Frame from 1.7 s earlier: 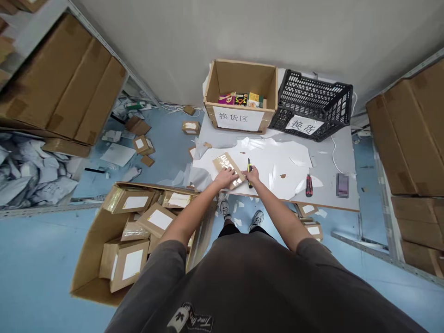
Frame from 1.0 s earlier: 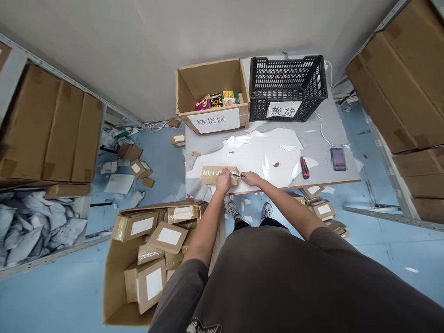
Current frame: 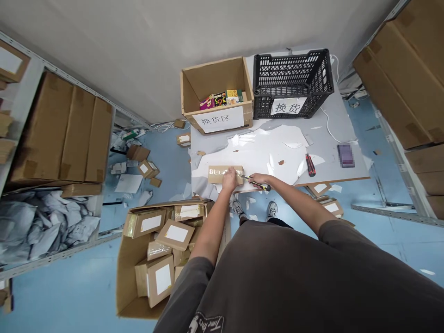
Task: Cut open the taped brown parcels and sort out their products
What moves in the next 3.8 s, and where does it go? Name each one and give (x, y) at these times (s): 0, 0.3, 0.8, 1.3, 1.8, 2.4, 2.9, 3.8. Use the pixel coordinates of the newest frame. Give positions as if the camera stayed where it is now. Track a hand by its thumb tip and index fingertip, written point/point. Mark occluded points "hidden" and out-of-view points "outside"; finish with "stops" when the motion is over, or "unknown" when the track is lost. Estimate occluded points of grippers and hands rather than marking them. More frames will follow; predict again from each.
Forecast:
taped brown cardboard parcel: (225, 175) (224, 175) (225, 175) (226, 178) (226, 178) (226, 177) (245, 176) (236, 173)
yellow and black utility knife: (258, 184) (258, 185) (260, 187) (258, 178) (257, 172) (265, 174) (258, 171) (284, 169)
left hand: (238, 186)/(234, 168) (237, 186)/(236, 173) (234, 178)/(236, 168) (236, 178)/(237, 171) (236, 180)/(238, 172) (237, 173)/(237, 170) (243, 173)/(238, 166) (237, 177)/(230, 171)
right hand: (243, 181)/(249, 183) (241, 181)/(247, 184) (249, 183)/(252, 188) (247, 179)/(248, 176) (248, 176)/(248, 173) (261, 170)/(262, 174) (248, 171)/(252, 172) (282, 164)/(284, 168)

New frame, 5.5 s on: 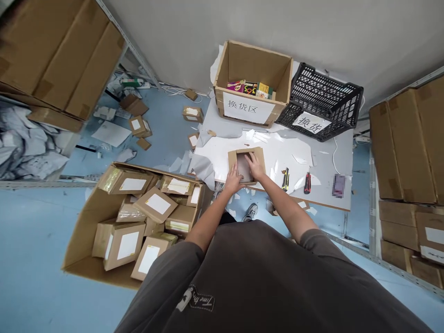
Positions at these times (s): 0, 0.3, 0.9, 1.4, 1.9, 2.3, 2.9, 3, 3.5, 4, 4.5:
taped brown cardboard parcel: (246, 166) (244, 165) (244, 163) (244, 163) (239, 160) (224, 158) (221, 155) stops
white foam wrapping sheet: (244, 168) (244, 168) (245, 163) (245, 159) (240, 161) (252, 158) (256, 171) (255, 171) (256, 171) (253, 170) (252, 170)
left hand: (244, 186)/(243, 181) (240, 184)/(239, 184) (240, 182)/(240, 180) (239, 182)/(240, 181) (234, 178)/(234, 175) (222, 175)/(223, 164) (254, 175)/(252, 166) (255, 176)/(252, 167) (253, 173)/(255, 172) (250, 183)/(252, 174) (245, 183)/(248, 172)
right hand: (248, 167)/(242, 156) (248, 159)/(244, 146) unknown

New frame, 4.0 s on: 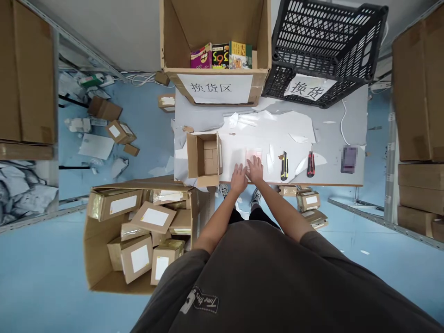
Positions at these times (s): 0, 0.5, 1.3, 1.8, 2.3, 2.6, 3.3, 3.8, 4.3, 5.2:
small orange product box: hidden hidden (263, 157) (262, 156) (253, 132) (249, 127) (248, 128) (250, 127) (249, 121) (238, 106)
left hand: (244, 179)/(245, 167) (240, 178)/(242, 165) (262, 171)/(266, 164) (264, 160)/(261, 151) (250, 149)/(242, 130) (243, 148)/(233, 127) (239, 152)/(234, 130) (241, 151)/(235, 128) (265, 164)/(251, 133) (217, 117)/(210, 92)
right hand: (246, 170)/(247, 160) (261, 168)/(264, 153) (265, 173)/(266, 163) (266, 169)/(269, 158) (266, 151)/(272, 134) (261, 150)/(266, 132) (248, 165)/(255, 143) (260, 168)/(271, 141) (262, 169)/(260, 151) (241, 119)/(247, 109)

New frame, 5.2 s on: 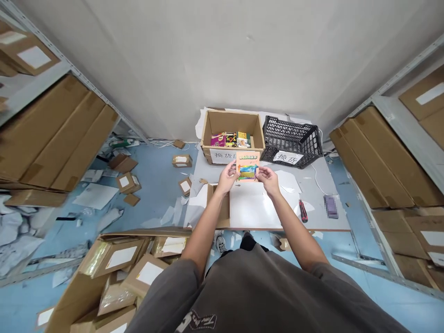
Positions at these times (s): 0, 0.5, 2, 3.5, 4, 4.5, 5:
taped brown cardboard parcel: (218, 205) (218, 205) (218, 205) (223, 205) (233, 202) (346, 227) (380, 276)
white foam wrapping sheet: (251, 205) (251, 205) (253, 197) (228, 197) (235, 196) (331, 218) (356, 261)
small orange product box: (247, 166) (246, 141) (246, 141) (246, 141) (246, 141) hidden hidden
left hand: (241, 172)/(236, 159) (239, 135)/(232, 123) (248, 221)/(252, 219) (215, 224)/(219, 221) (223, 219)/(227, 219) (326, 240)/(329, 242) (367, 269)/(381, 270)
right hand: (255, 173)/(257, 168) (257, 132)/(259, 126) (271, 219)/(269, 219) (226, 220)/(226, 212) (240, 222)/(239, 215) (339, 255)/(344, 246) (380, 290)/(390, 282)

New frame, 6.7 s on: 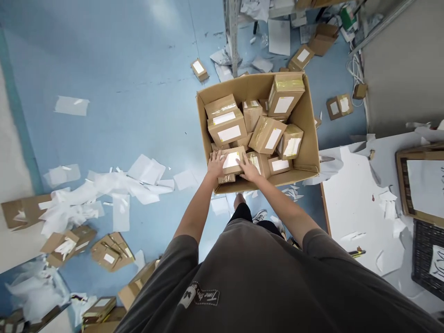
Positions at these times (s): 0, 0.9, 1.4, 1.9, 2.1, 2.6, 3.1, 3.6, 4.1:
taped brown parcel with white label: (232, 160) (234, 161) (236, 160) (313, 169) (369, 201) (371, 226) (371, 222) (370, 214) (395, 227)
left hand: (225, 177)/(227, 153) (227, 179)/(229, 154) (228, 176)/(233, 153) (280, 174)/(304, 156) (318, 191)/(350, 181) (335, 211)/(359, 208) (338, 217)/(359, 206) (340, 214)/(354, 202) (360, 214)/(368, 204)
right hand: (242, 176)/(236, 160) (245, 175)/(238, 160) (246, 174)/(240, 158) (298, 181)/(303, 164) (327, 200)/(344, 187) (338, 222)/(351, 213) (341, 224)/(354, 215) (331, 221)/(345, 212) (361, 227)/(365, 219)

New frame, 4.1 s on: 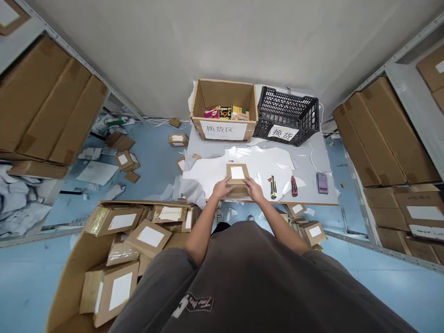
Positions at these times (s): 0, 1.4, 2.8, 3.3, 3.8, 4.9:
left hand: (235, 187)/(231, 175) (234, 184)/(230, 173) (233, 180)/(224, 172) (235, 180)/(228, 172) (231, 192)/(236, 185) (232, 183)/(227, 166)
right hand: (246, 187)/(242, 180) (244, 180)/(243, 171) (245, 176)/(248, 165) (243, 183)/(243, 169) (239, 195)/(239, 183) unknown

